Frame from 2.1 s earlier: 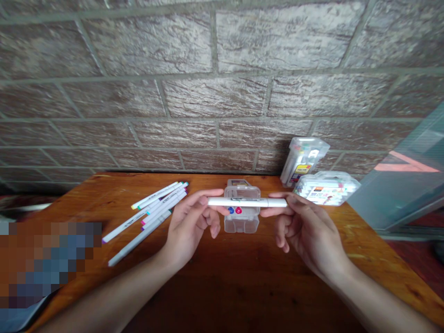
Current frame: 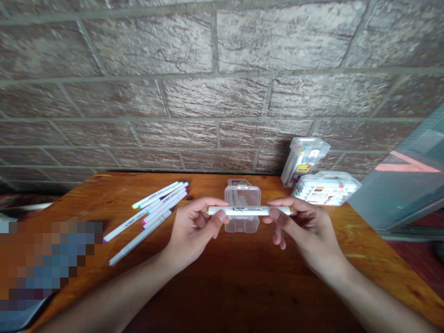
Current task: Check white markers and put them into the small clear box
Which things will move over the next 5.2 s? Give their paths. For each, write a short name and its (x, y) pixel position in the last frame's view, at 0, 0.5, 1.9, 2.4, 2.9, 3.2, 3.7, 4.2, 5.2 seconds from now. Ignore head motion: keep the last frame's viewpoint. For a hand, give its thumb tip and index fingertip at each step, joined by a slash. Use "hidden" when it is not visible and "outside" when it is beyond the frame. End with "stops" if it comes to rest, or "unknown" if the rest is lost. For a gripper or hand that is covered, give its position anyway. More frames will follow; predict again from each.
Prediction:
left hand: (228, 211)/(227, 207) (231, 213)/(227, 209) (230, 213)/(228, 209) (225, 207)/(228, 203) (213, 199)/(223, 196) (211, 197)/(223, 196) (208, 197)/(222, 195) (207, 196)/(222, 194) (223, 201)/(226, 200)
right hand: (270, 210)/(266, 206) (268, 212)/(265, 208) (271, 212)/(266, 208) (275, 205)/(271, 204) (282, 203)/(272, 202) (284, 200)/(273, 199) (286, 200)/(274, 197) (285, 199)/(272, 197) (275, 204)/(271, 202)

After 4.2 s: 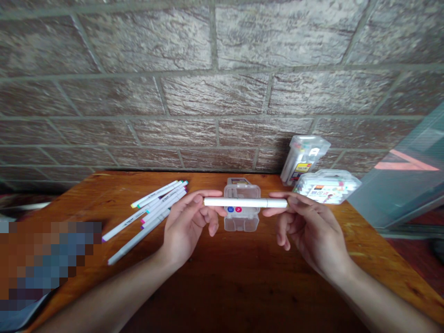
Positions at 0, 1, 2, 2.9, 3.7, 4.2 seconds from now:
left hand: (206, 195)/(221, 193) (222, 200)/(225, 198) (223, 204)/(225, 201) (223, 203)/(225, 200) (220, 203)/(226, 200) (219, 200)/(221, 198)
right hand: (285, 198)/(272, 195) (275, 202)/(270, 200) (270, 206)/(266, 203) (272, 208)/(266, 205) (274, 205)/(268, 204) (274, 204)/(271, 201)

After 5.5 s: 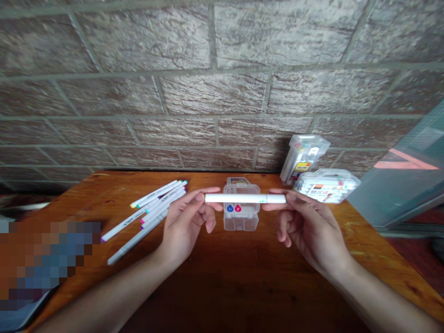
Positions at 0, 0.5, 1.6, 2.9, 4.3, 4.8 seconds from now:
white marker with yellow ends: (246, 198) (245, 198) (248, 205) stops
left hand: (207, 194)/(218, 188) (206, 194)/(218, 188) (225, 204)/(222, 202) (229, 210)/(222, 205) (228, 209)/(220, 206) (225, 207)/(220, 205)
right hand: (285, 194)/(274, 195) (286, 193)/(277, 198) (273, 203)/(270, 208) (264, 216)/(270, 206) (263, 215)/(269, 209) (265, 213)/(269, 211)

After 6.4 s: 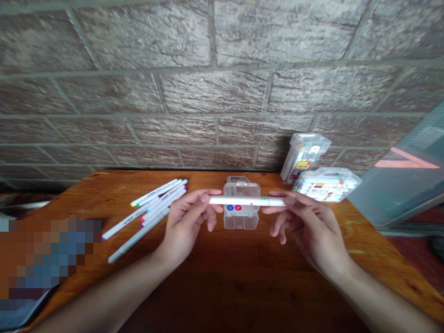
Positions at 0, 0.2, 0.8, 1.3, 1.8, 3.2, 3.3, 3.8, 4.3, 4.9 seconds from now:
left hand: (212, 195)/(220, 192) (211, 194)/(220, 190) (209, 194)/(220, 189) (209, 195)/(220, 189) (208, 195)/(219, 189) (229, 209)/(223, 204) (229, 208)/(224, 204) (227, 206)/(224, 203) (224, 203)/(225, 199) (229, 208)/(224, 205)
right hand: (285, 197)/(272, 196) (285, 197)/(272, 194) (287, 198)/(272, 194) (287, 195)/(272, 193) (288, 195)/(271, 194) (266, 211)/(270, 207) (265, 211)/(269, 207) (266, 209)/(269, 207) (274, 204)/(269, 201) (267, 211)/(267, 205)

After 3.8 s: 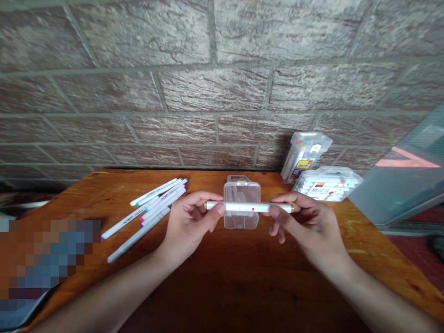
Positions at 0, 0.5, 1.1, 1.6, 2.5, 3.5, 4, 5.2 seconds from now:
right hand: (267, 209)/(269, 206) (275, 203)/(269, 200) (268, 210)/(268, 204) stops

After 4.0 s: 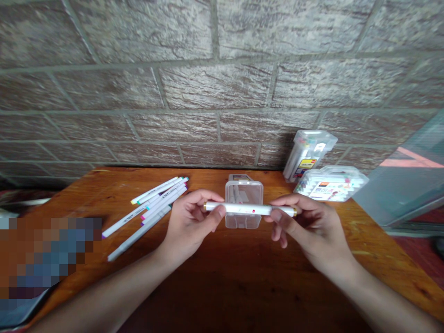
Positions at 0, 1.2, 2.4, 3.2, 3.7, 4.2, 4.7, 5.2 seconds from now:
white marker with yellow ends: (250, 209) (251, 210) (251, 204) (250, 200) stops
left hand: (229, 208)/(223, 206) (229, 207)/(224, 205) (222, 200)/(226, 199) (217, 196)/(223, 193) (212, 192)/(221, 187) stops
right hand: (268, 213)/(268, 208) (270, 211)/(269, 207) (278, 203)/(273, 200) (285, 198)/(279, 201) (292, 193)/(279, 187) (292, 194)/(279, 189) stops

